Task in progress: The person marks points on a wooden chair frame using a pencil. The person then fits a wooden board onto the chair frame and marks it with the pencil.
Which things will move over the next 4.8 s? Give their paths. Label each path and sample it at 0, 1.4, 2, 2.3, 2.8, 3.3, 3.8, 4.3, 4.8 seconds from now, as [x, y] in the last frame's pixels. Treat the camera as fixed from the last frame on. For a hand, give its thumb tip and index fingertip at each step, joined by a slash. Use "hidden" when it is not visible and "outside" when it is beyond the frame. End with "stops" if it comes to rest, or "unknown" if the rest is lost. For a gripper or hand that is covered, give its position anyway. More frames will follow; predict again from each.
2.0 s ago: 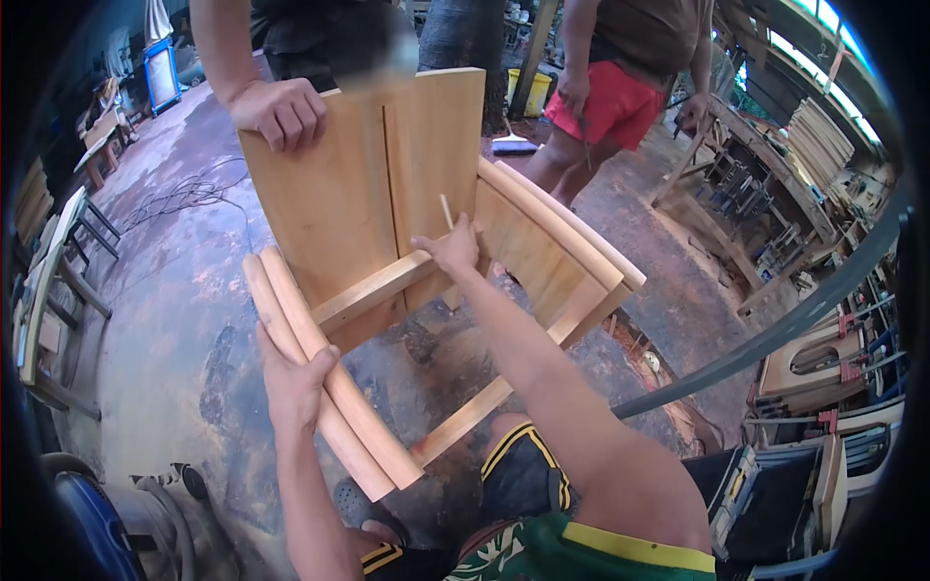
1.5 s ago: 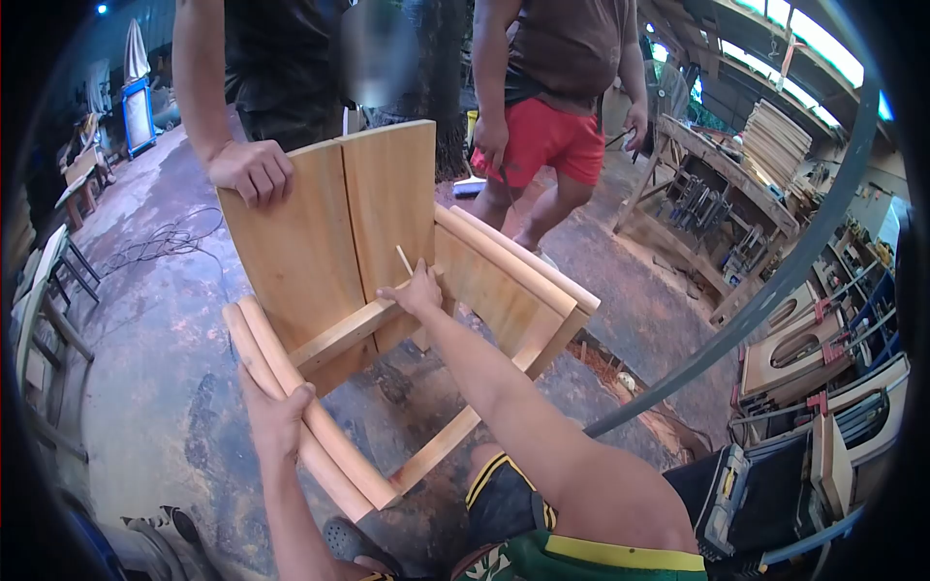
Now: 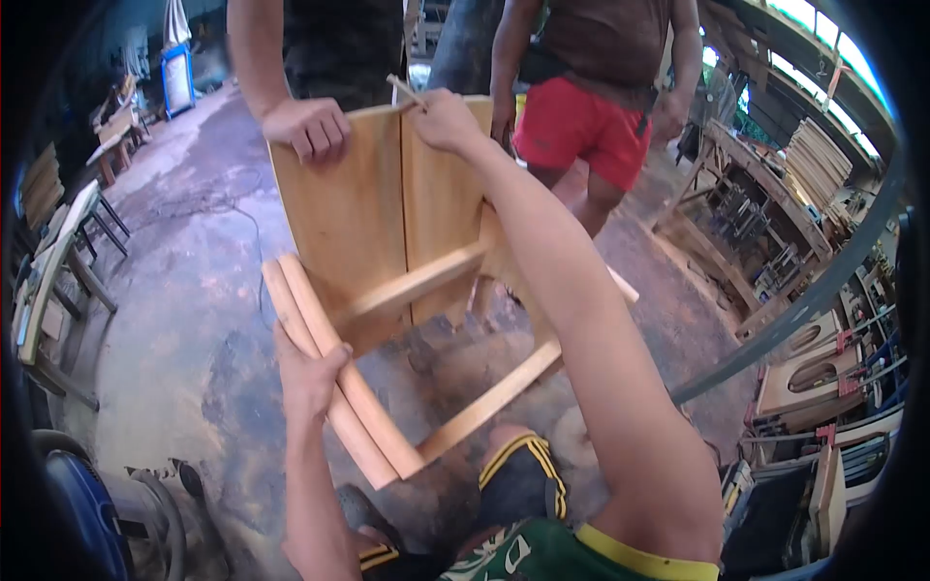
pale wooden pencil: [407, 92] [434, 95] [426, 79] [486, 96] [445, 171] [442, 301] [438, 290] [443, 291] hidden
left hand: [346, 350]/[285, 319] [345, 349]/[280, 319] [343, 352]/[279, 321] [341, 350]/[277, 318] [344, 353]/[282, 325] [349, 347]/[293, 321] [353, 342]/[285, 327] [273, 365]/[272, 367] outside
right hand: [412, 110]/[408, 109] [448, 113]/[436, 102] [442, 99]/[438, 100] [507, 109]/[504, 101] [461, 186]/[452, 163] [464, 303]/[448, 267] [453, 290]/[435, 262] [452, 293]/[441, 266] [420, 526]/[397, 501]

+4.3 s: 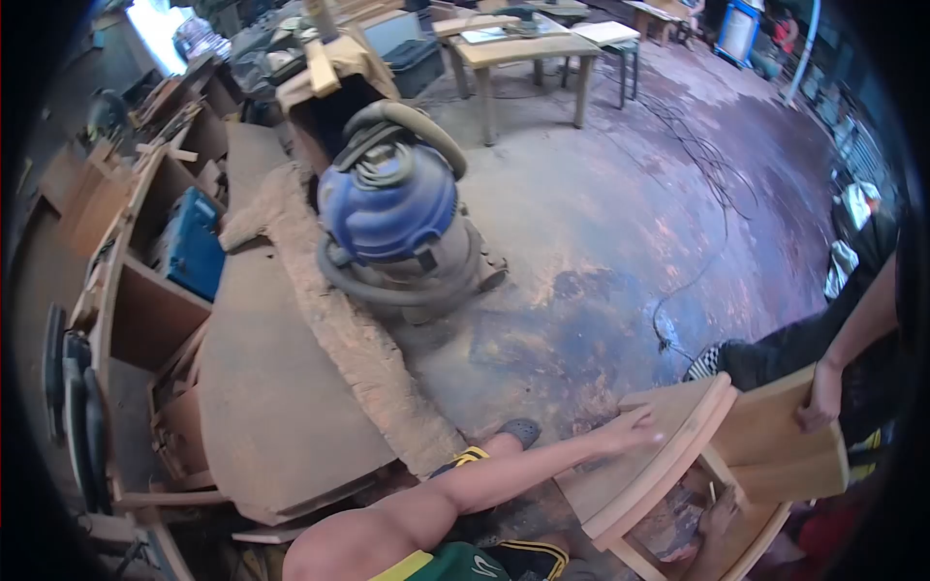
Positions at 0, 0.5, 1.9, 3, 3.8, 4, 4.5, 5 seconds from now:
pale wooden pencil: [712, 494] hidden outside outside hidden hidden hidden hidden
left hand: [659, 436]/[649, 407] [479, 504]/[457, 454] [417, 534]/[424, 509] [560, 444]/[570, 431] outside outside unknown
right hand: [710, 503]/[731, 486] [564, 566]/[576, 544] outside outside unknown

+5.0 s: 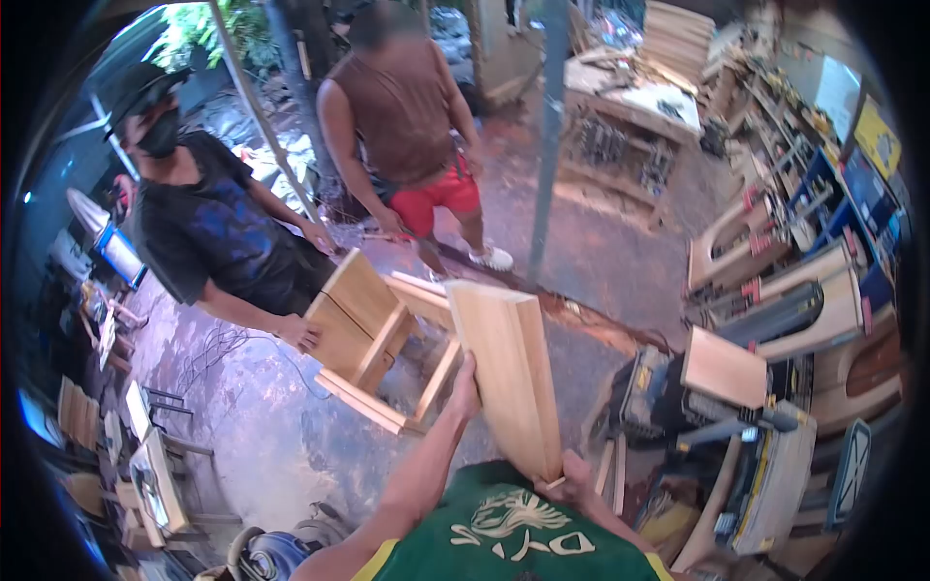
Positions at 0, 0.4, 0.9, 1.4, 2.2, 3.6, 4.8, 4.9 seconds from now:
pale wooden pencil: [555, 482] [504, 438] [392, 282] [523, 344] [551, 425] [477, 351] stops
wooden seat board: [509, 375] [397, 397] [391, 379] [388, 327] [407, 316] [402, 315] stops
left hand: [468, 351]/[490, 346] [374, 382]/[401, 372] [356, 378]/[379, 365] [367, 355]/[387, 370] [397, 341]/[415, 356] [396, 342]/[380, 350] [392, 338]/[371, 340] [392, 338]/[372, 340]
right hand: [534, 480]/[549, 463] [492, 437]/[494, 419] [380, 287]/[380, 298] [512, 347]/[509, 363] [543, 430]/[545, 441] [461, 358]/[473, 362] stops

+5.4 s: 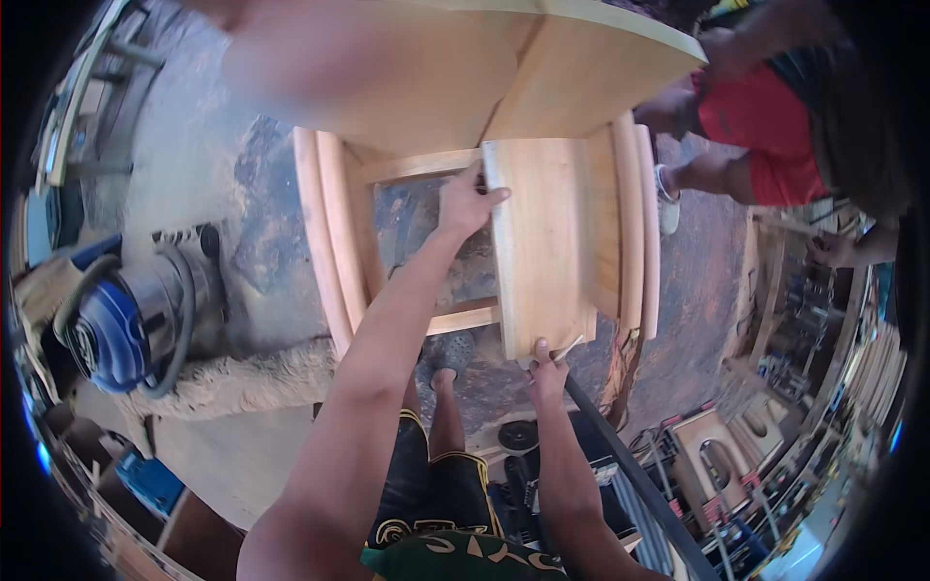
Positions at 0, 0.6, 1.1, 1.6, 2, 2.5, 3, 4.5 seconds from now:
pale wooden pencil: [567, 349] [562, 345] [564, 345] [565, 347] [567, 354] [568, 348] [556, 354] [528, 394]
wooden seat board: [542, 244] [525, 241] [542, 243] [546, 245] [553, 248] [557, 251] [563, 261] [545, 283]
left hand: [508, 198]/[477, 157] [500, 200]/[470, 141] [505, 202]/[479, 145] [505, 202]/[477, 146] [507, 215]/[482, 158] [533, 269]/[542, 212] [520, 322]/[503, 275] [389, 332]/[319, 287]
right hand: [542, 338]/[541, 345] [542, 340]/[541, 348] [539, 340]/[543, 345] [542, 340]/[539, 347] [542, 346]/[539, 354] [541, 338]/[537, 352] [527, 361]/[528, 357] [505, 393]/[499, 395]

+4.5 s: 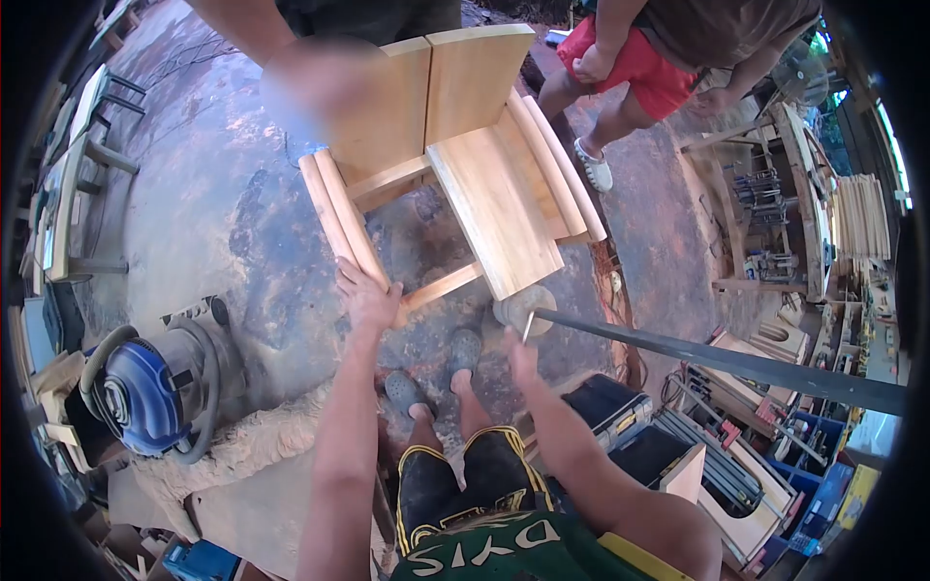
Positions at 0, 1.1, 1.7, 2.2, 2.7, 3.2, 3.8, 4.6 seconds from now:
pale wooden pencil: [527, 327] [539, 281] [559, 281] [562, 278] [569, 349] [563, 415] [573, 400] [587, 379]
wooden seat board: [494, 208] [501, 225] [512, 236] [514, 234] [508, 292] [495, 357] [505, 355] [516, 346]
left hand: [397, 285]/[337, 260] [411, 294]/[390, 259] [408, 293]/[389, 259] [410, 297]/[389, 264] [412, 295]/[388, 261] [419, 298]/[407, 266] [418, 303]/[406, 285] [418, 304]/[405, 289]
right hand: [508, 330]/[505, 340] [515, 276]/[517, 265] [528, 272]/[526, 258] [528, 272]/[530, 256] [537, 350]/[530, 326] [540, 421]/[540, 396] [555, 395]/[549, 385] [575, 376]/[568, 382]

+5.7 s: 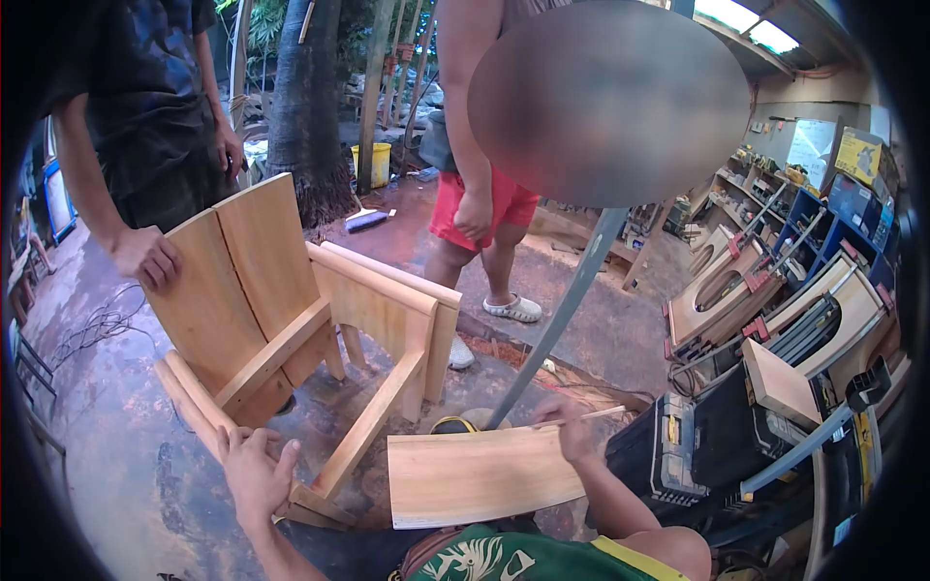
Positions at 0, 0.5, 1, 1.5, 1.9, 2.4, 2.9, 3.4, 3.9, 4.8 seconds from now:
pale wooden pencil: [584, 417] [494, 423] [315, 403] [292, 411] [293, 417] [293, 419] [293, 418] [292, 420] [311, 404] [290, 408]
wooden seat board: [487, 474] [460, 475] stops
left hand: [295, 446]/[277, 443] [287, 439]/[277, 437] [270, 439]/[276, 433] stops
right hand: [575, 400]/[542, 413] [467, 425]/[459, 443] [309, 443]/[309, 435] [289, 440]/[291, 443] [287, 440]/[289, 450] [288, 441]/[289, 450] [286, 440]/[287, 448] [288, 440]/[288, 449] [312, 436]/[318, 443] [292, 438]/[300, 446]

